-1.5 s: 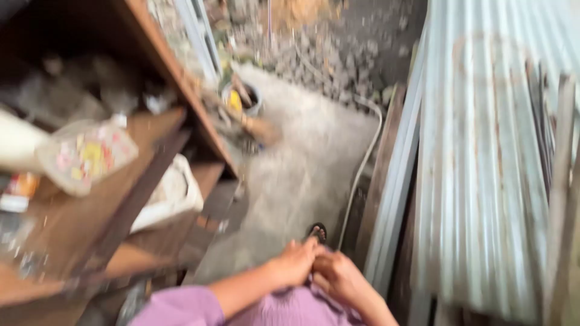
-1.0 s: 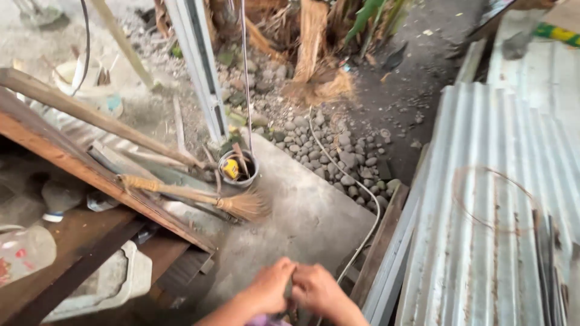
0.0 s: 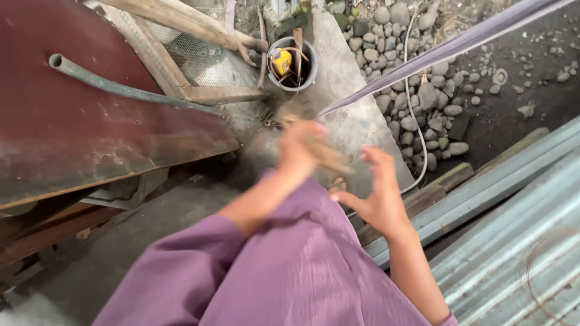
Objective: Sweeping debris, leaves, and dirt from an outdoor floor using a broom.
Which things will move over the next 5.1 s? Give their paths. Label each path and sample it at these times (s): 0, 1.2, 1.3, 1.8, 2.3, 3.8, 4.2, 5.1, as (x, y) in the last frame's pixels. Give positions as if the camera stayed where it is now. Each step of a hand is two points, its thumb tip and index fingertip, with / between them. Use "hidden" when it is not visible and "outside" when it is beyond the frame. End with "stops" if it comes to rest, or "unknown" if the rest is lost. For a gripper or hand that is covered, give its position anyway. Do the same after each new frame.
stick broom with wooden handle: (304, 140) (553, 64) (562, 34) outside outside outside outside outside
left hand: (318, 138)/(321, 133) (579, 103)/(564, 104) outside/(574, 73) outside outside outside outside outside
right hand: (335, 193)/(363, 149) outside outside outside outside outside outside outside

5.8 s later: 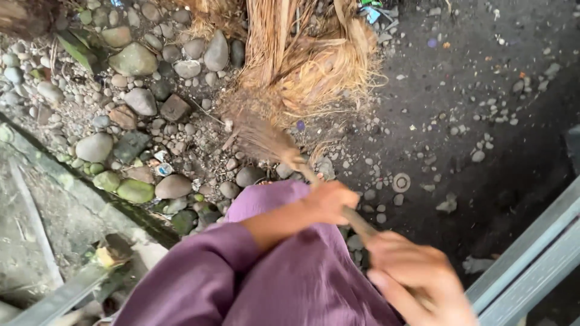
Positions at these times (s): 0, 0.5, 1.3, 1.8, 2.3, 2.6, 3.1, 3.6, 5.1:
stick broom with wooden handle: (313, 178) (308, 172) (374, 160) (483, 126) outside outside outside outside outside
left hand: (343, 221)/(344, 210) (338, 200)/(333, 195) (394, 189)/(393, 186) (485, 178)/(487, 172) (544, 81)/(541, 82) (548, 73)/(546, 71) outside outside outside
right hand: (372, 275)/(398, 293) (432, 224)/(458, 229) (484, 225)/(520, 227) outside outside outside outside outside outside

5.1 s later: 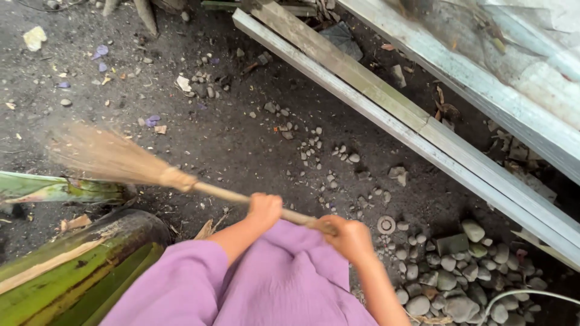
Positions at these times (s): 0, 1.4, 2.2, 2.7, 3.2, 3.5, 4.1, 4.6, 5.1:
stick broom with wooden handle: (208, 189) outside outside outside outside outside outside outside outside
left hand: (278, 205)/(276, 208) (240, 12)/(234, 6) outside outside outside outside outside outside outside
right hand: (327, 235)/(323, 221) outside outside outside outside outside outside outside outside

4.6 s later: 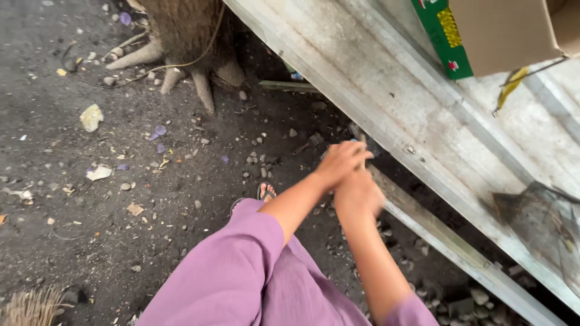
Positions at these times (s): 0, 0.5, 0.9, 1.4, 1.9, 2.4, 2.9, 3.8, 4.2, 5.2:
stick broom with wooden handle: (361, 149) (336, 143) (350, 164) (224, 199) (207, 183) (103, 173) outside outside outside outside
pale yellow-green leaf: (91, 117) (91, 117) (91, 117) (91, 117) (91, 117) (91, 117) outside outside stops
white scrap of litter: (99, 173) (99, 173) (99, 173) (64, 185) (20, 230) (20, 230) hidden hidden hidden hidden
left hand: (359, 171)/(363, 154) (358, 184)/(359, 158) (410, 195)/(406, 198) (313, 209)/(313, 205) (272, 182)/(268, 176) (195, 146)/(191, 143) (93, 150)/(96, 152) outside outside outside
right hand: (355, 186)/(365, 177) (365, 188)/(369, 179) (461, 247)/(466, 214) (367, 220)/(363, 200) (291, 201)/(281, 188) (219, 154)/(205, 138) (64, 153)/(59, 141) outside outside outside

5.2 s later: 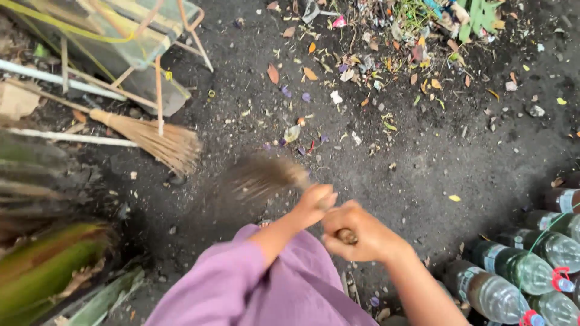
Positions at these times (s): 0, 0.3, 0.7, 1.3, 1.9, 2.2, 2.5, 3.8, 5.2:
stick broom with wooden handle: (304, 184) (367, 111) (319, 93) outside outside outside outside (366, 93) outside
left hand: (336, 198)/(325, 201) (382, 141)/(368, 144) (343, 124)/(337, 122) outside outside outside outside (313, 139)/(310, 139) outside
right hand: (326, 248)/(341, 244) (361, 173)/(370, 171) (392, 95)/(403, 95) outside outside outside outside (322, 142)/(330, 144) outside

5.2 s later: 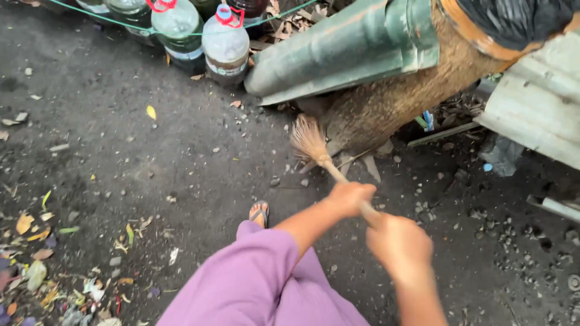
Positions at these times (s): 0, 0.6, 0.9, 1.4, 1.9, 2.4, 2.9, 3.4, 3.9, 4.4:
stick broom with wooden handle: (337, 175) (342, 125) (317, 124) (329, 106) (353, 79) (337, 79) (258, 114) (223, 143) (159, 42) (28, 125)
left hand: (370, 206)/(365, 198) (378, 157)/(377, 151) (383, 145)/(383, 133) (383, 127)/(383, 114) (390, 108)/(393, 96) (395, 96)/(397, 81) (330, 116)/(328, 107) (271, 138)/(267, 131) (225, 43)/(219, 32) (133, 93)/(131, 88)
right hand: (383, 234)/(379, 222) (396, 161)/(393, 155) (436, 145)/(423, 123) (422, 108)/(415, 95) (419, 103)/(414, 92) (455, 88)/(444, 70) (366, 86)/(360, 74) (285, 112)/(276, 105) (209, 21)/(202, 2) (114, 53)/(109, 41)

